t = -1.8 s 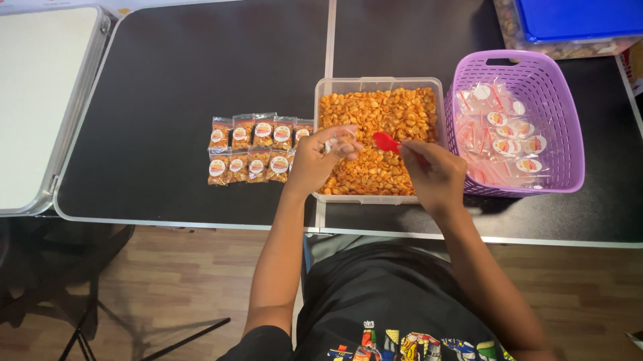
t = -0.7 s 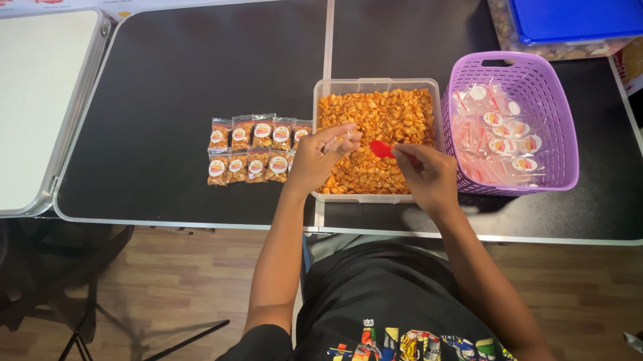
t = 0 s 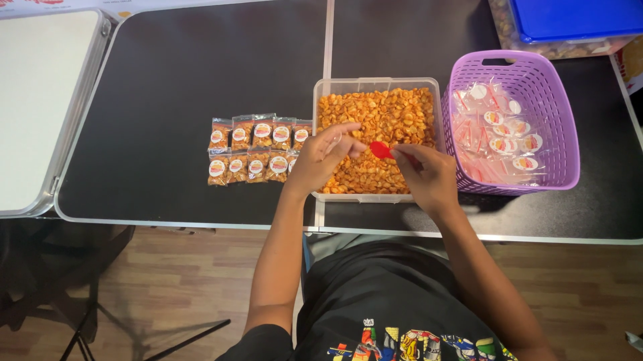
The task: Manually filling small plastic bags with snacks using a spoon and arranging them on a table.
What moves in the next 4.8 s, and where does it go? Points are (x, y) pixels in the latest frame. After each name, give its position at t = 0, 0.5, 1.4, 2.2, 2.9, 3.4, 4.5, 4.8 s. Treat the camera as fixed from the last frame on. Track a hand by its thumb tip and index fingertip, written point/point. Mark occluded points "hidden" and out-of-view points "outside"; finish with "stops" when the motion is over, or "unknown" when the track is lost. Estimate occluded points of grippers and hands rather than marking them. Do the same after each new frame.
red plastic spoon: (386, 151) (385, 152) (380, 161) (373, 178) (376, 176) (388, 148) (368, 136) (359, 136)
left hand: (350, 142)/(362, 127) (334, 149)/(335, 125) (355, 156)/(350, 123) (360, 155)/(351, 118) (360, 156)/(352, 120) stops
right hand: (396, 151)/(393, 150) (394, 151)/(393, 151) (394, 155)/(388, 155) (387, 170)/(380, 168) (388, 166)/(385, 167) (408, 137)/(405, 137) (372, 141)/(372, 140) (369, 149)/(366, 150)

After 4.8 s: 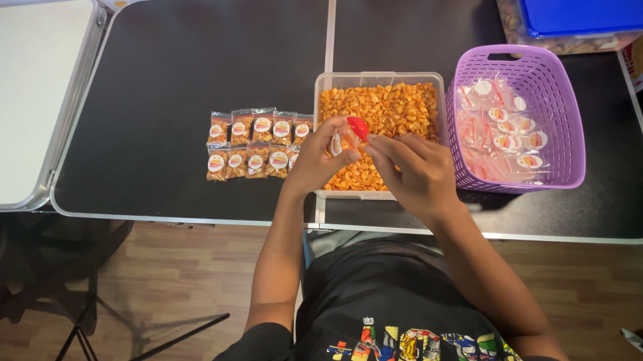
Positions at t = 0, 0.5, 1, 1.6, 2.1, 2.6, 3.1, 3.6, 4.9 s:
red plastic spoon: (363, 131) (389, 131) (381, 151) (381, 152) (381, 152) (381, 152) (381, 152) (381, 152) (373, 159)
small clear plastic bag with round label: (343, 141) (322, 133) (326, 138) (340, 141) (340, 142) (340, 145) (340, 136) stops
left hand: (362, 153)/(353, 119) (311, 138)/(334, 112) (303, 138)/(343, 110) (339, 144)/(353, 123) (346, 144)/(360, 131) (348, 146)/(357, 133) (331, 140)/(353, 118) (357, 154)/(353, 119) (361, 152)/(355, 116)
right hand: (373, 145)/(370, 145) (409, 139)/(408, 140) (392, 151)/(390, 148) (392, 152)/(388, 149) (392, 152)/(388, 149) (391, 152)/(387, 150) (392, 152)/(388, 150) (392, 152)/(387, 150) (385, 157)/(378, 153)

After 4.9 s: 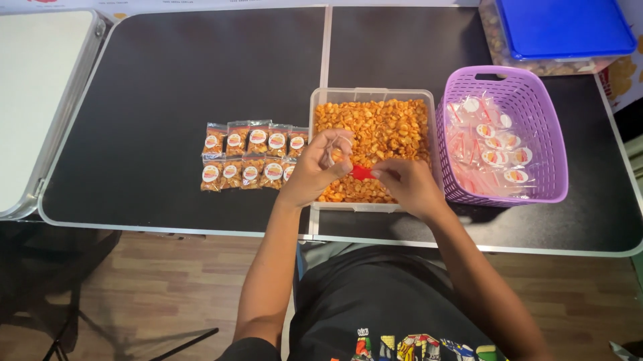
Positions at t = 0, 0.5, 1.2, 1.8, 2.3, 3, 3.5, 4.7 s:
red plastic spoon: (367, 173) (371, 174) (373, 176) (374, 177) (387, 157) (378, 144) (368, 143) (388, 152)
left hand: (355, 167)/(350, 132) (358, 167)/(351, 134) (357, 166)/(349, 133) (355, 163)/(349, 131) (354, 160)/(349, 129) (357, 167)/(350, 133) (357, 167)/(351, 142) (333, 140)/(352, 145)
right hand: (378, 172)/(372, 168) (385, 170)/(381, 169) (386, 169)/(381, 171) (385, 170)/(380, 174) (403, 149)/(398, 152) (400, 143)/(393, 138) (387, 151)/(379, 145) (401, 160)/(395, 154)

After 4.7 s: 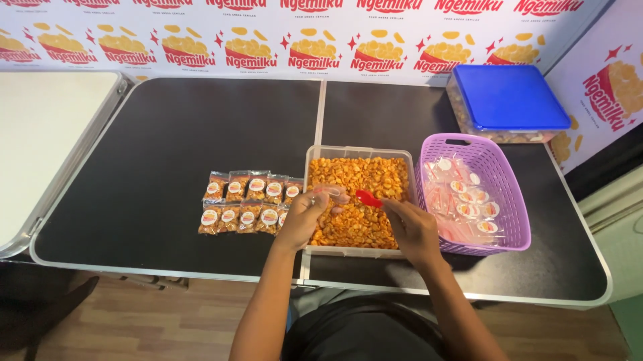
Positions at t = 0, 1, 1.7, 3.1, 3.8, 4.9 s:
red plastic spoon: (374, 202) (371, 208) (372, 210) (371, 211) (365, 209) (360, 217)
left hand: (327, 190)/(343, 195) (308, 196)/(331, 179) (339, 205)/(330, 179) (338, 202)/(333, 188) (335, 209)/(319, 189) (323, 200)/(336, 193)
right hand: (385, 209)/(380, 204) (383, 211)/(379, 208) (383, 214)/(378, 210) (381, 213)/(377, 211) (375, 206)/(366, 205) (371, 209)/(368, 212)

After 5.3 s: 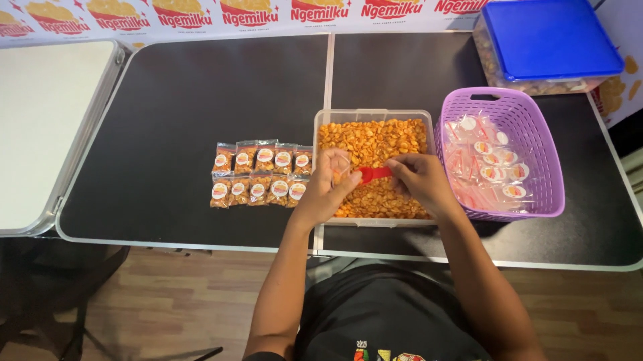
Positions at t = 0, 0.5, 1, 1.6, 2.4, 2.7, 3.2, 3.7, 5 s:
red plastic spoon: (377, 173) (390, 163) (371, 173) (366, 173) (377, 177) (373, 184) (375, 188) (382, 184) (370, 178)
small clear plastic bag with round label: (339, 172) (348, 181) (355, 182) (355, 183) (339, 184) (336, 187) (340, 187) (341, 186) (339, 181)
left hand: (358, 175)/(345, 156) (372, 187)/(358, 176) (375, 195)/(357, 182) (376, 193)/(356, 178) (359, 190)/(339, 179) (360, 194)/(338, 179) (362, 214)/(342, 174) (359, 198)/(348, 177) (356, 189)/(347, 173)
right hand: (392, 163)/(388, 166) (411, 157)/(406, 159) (396, 182)/(385, 183) (392, 188)/(379, 187) (393, 178)/(389, 177) (390, 182)/(383, 179) (389, 184)/(383, 182) (393, 179)/(391, 178) (385, 172)/(379, 171)

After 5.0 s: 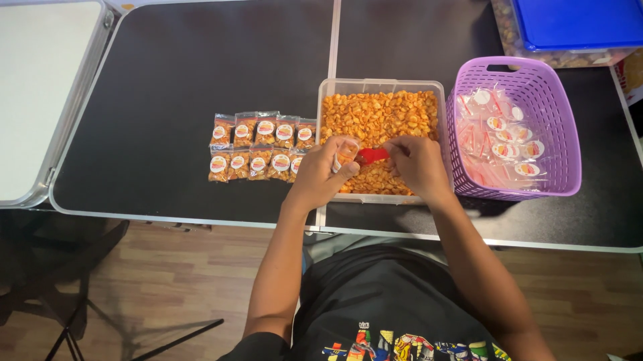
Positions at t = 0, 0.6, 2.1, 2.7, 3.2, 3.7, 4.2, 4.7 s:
red plastic spoon: (376, 154) (375, 159) (398, 139) (385, 144) (377, 146) (367, 151) (360, 154) (368, 145)
left hand: (362, 165)/(353, 148) (361, 165)/(353, 146) (364, 172)/(347, 151) (364, 173)/(348, 147) (367, 174)/(351, 145) stops
right hand: (392, 147)/(385, 147) (387, 148)/(384, 151) (420, 130)/(415, 130) (405, 138)/(399, 140) (394, 148)/(389, 145) (386, 161)/(376, 159) (386, 169)/(368, 164) (396, 162)/(378, 157)

